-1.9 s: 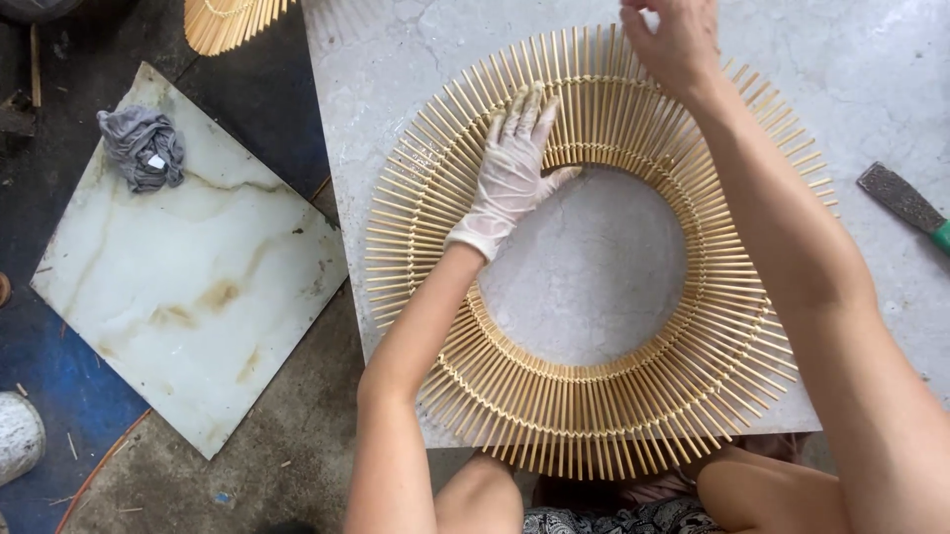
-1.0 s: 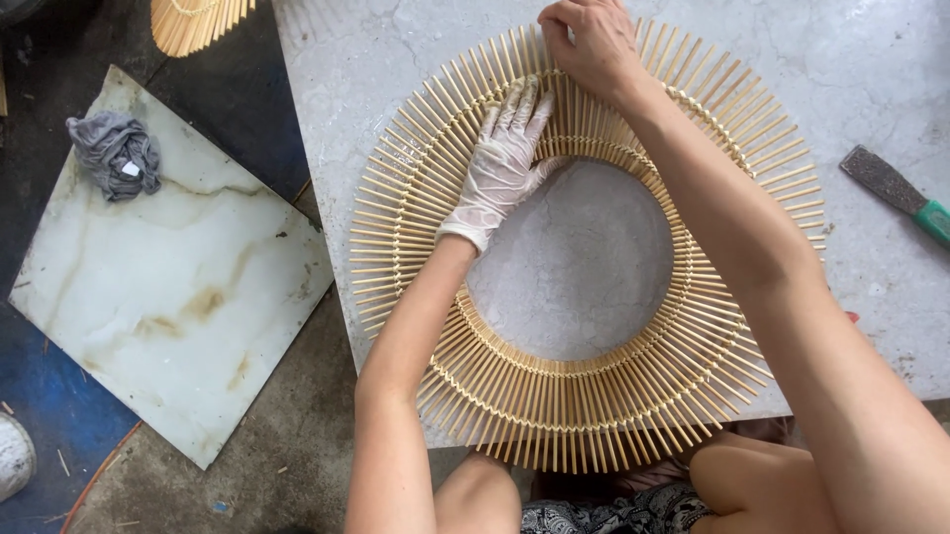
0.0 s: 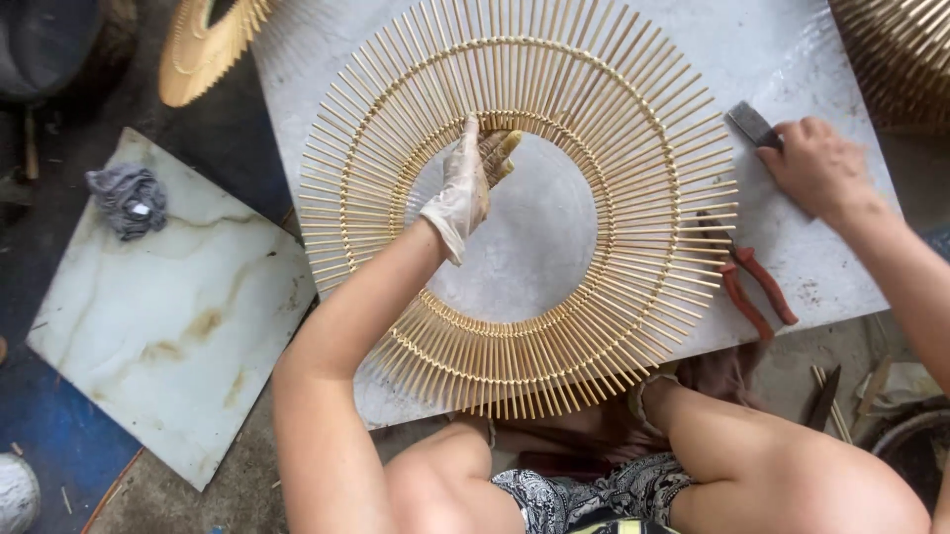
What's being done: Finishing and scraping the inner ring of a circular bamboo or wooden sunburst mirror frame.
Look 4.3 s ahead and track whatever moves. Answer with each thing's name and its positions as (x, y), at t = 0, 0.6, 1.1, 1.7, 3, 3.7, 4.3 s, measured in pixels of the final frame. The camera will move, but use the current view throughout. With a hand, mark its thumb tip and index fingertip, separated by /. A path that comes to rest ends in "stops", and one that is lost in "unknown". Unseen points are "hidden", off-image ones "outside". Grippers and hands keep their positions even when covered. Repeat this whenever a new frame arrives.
bamboo sunburst mirror frame: (512, 208) (475, 169) (416, 233) (420, 240) (425, 281) (430, 209) (436, 237)
left hand: (470, 115)/(495, 126) (339, 44)/(444, 47) (389, 219)/(440, 160) (384, 210)/(446, 222) (377, 226)/(466, 229) (416, 183)/(470, 161) (396, 175)/(478, 197)
right hand: (762, 157)/(782, 137) (734, 28)/outside (491, 289)/(440, 198) (480, 258)/(443, 206) (488, 251)/(466, 176) (478, 262)/(475, 184) (526, 276)/(483, 263)

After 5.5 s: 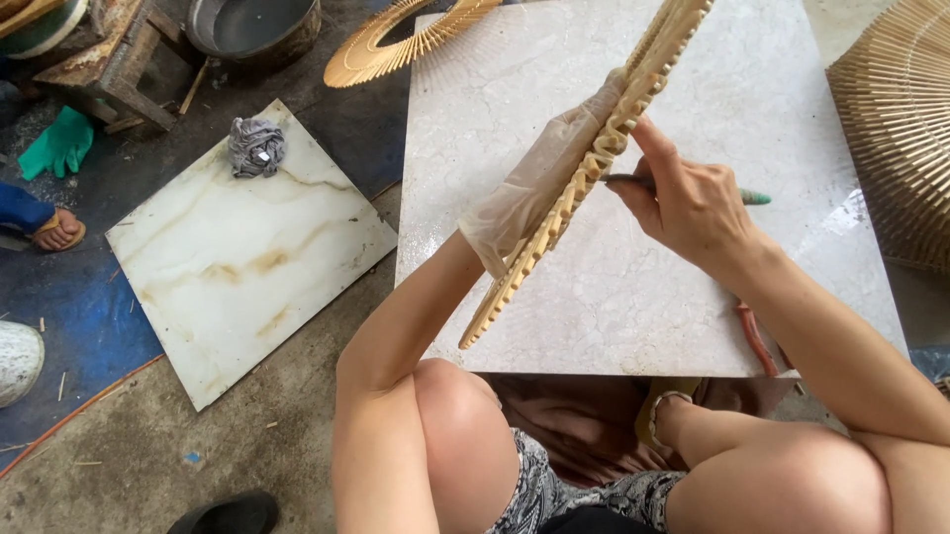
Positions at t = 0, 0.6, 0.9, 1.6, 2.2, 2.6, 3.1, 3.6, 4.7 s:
bamboo sunburst mirror frame: (597, 156) (595, 156) (600, 153) (587, 158) (563, 144) (571, 133) (556, 137) (557, 140) (544, 244)
green-handled metal scraper: (686, 188) (674, 204) (682, 195) (673, 191) (639, 228) (665, 175) (636, 209) (648, 223) (783, 276)
left hand: (616, 82)/(628, 132) (625, 70)/(643, 127) (617, 86)/(641, 131) (611, 71)/(623, 120) (572, 69)/(592, 97) (581, 63)/(605, 99) (576, 64)/(592, 97) (570, 47)/(595, 76) (573, 273)/(557, 270)
right hand: (615, 180)/(639, 113) (607, 201)/(646, 116) (609, 196)/(636, 133) (599, 193)/(633, 111) (580, 208)/(570, 192) (624, 153)/(615, 133) (572, 190)/(571, 177) (575, 226)/(564, 216) (684, 264)/(679, 253)

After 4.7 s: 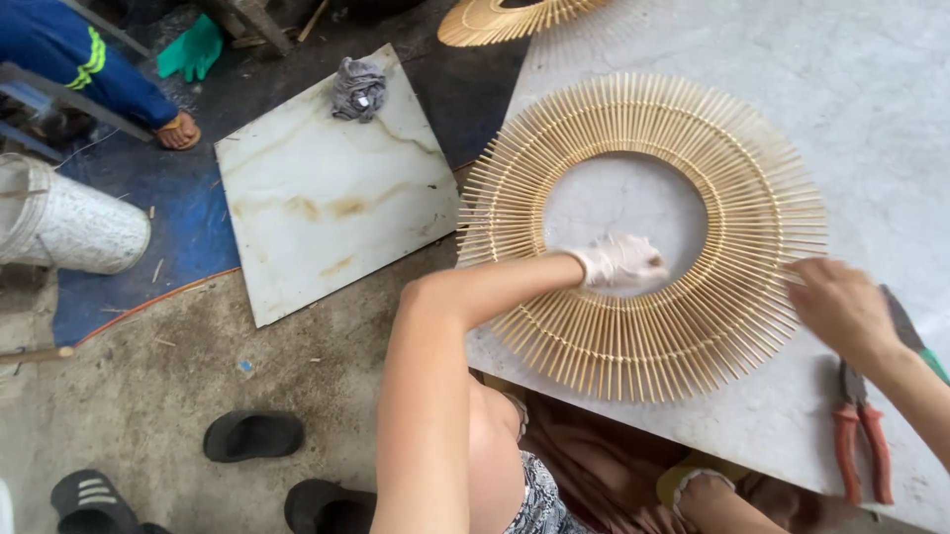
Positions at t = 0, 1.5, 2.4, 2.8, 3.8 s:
bamboo sunburst mirror frame: (635, 231) (654, 285) (660, 305) stops
left hand: (658, 271)/(641, 262) (590, 343)/(595, 321) (683, 241)/(682, 174) (681, 237)/(681, 181) (692, 252)/(701, 195)
right hand: (793, 293)/(791, 280) (722, 300)/(723, 254) (705, 152)/(701, 149) (713, 156)/(709, 154) (741, 169)/(743, 164)

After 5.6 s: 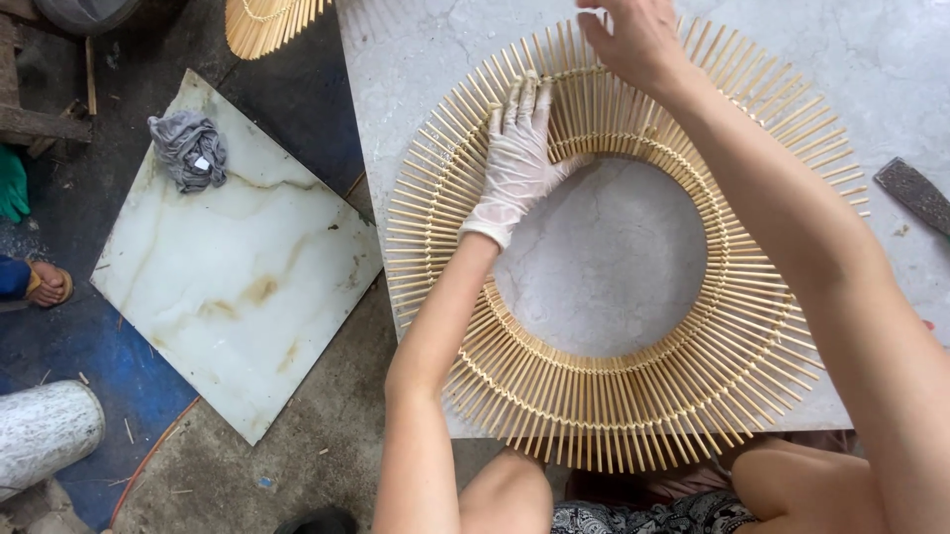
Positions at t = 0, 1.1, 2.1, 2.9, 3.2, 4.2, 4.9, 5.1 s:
right hand: (592, 18)/(591, 3) (526, 39)/(523, 35) (590, 13)/(586, 13) (574, 25)/(570, 24) (579, 26)/(577, 15) (561, 30)/(547, 28) (587, 24)/(585, 28) (589, 23)/(587, 28)

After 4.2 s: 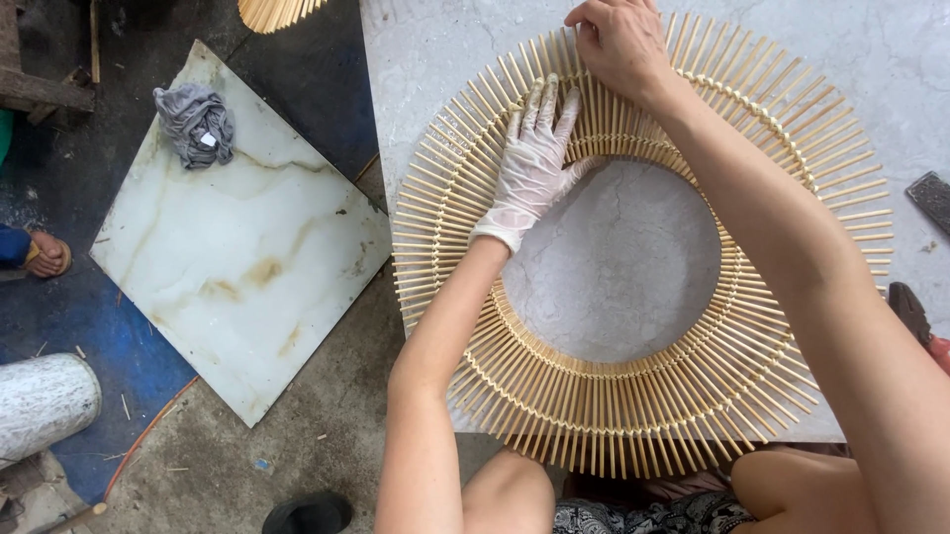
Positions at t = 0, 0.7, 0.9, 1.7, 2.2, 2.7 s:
left hand: (599, 161)/(571, 87) (606, 165)/(579, 86) (607, 160)/(579, 87) (638, 170)/(612, 80) (644, 158)/(633, 80) (659, 165)/(646, 76)
right hand: (589, 26)/(575, 23) (615, 22)/(613, 25) (617, 21)/(614, 26) (662, 14)/(665, 3) (672, 13)/(664, 7) (690, 15)/(696, 15)

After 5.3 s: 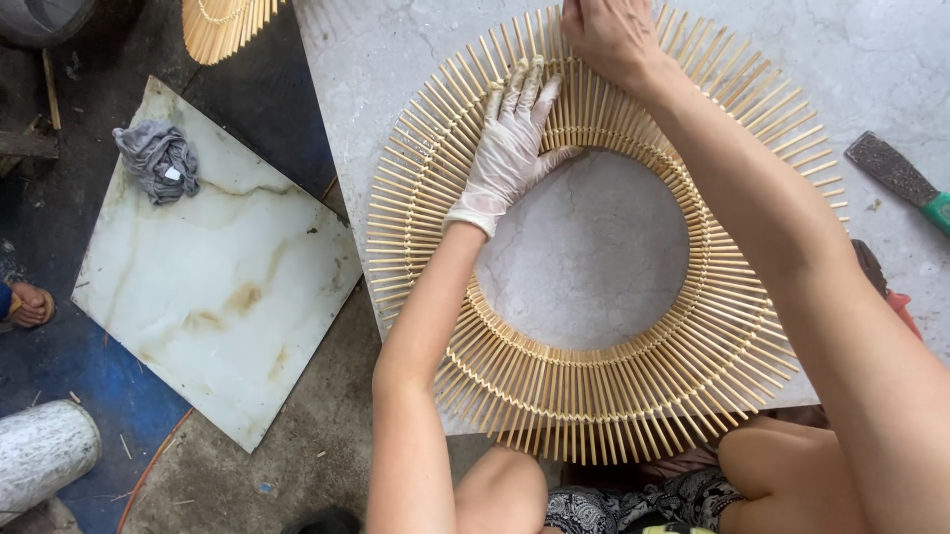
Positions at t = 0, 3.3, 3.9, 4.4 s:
bamboo sunburst mirror frame: (591, 240) (581, 230) (583, 232) (579, 225)
left hand: (582, 152)/(551, 68) (599, 146)/(582, 70) (595, 142)/(580, 72) (522, 253)/(519, 222)

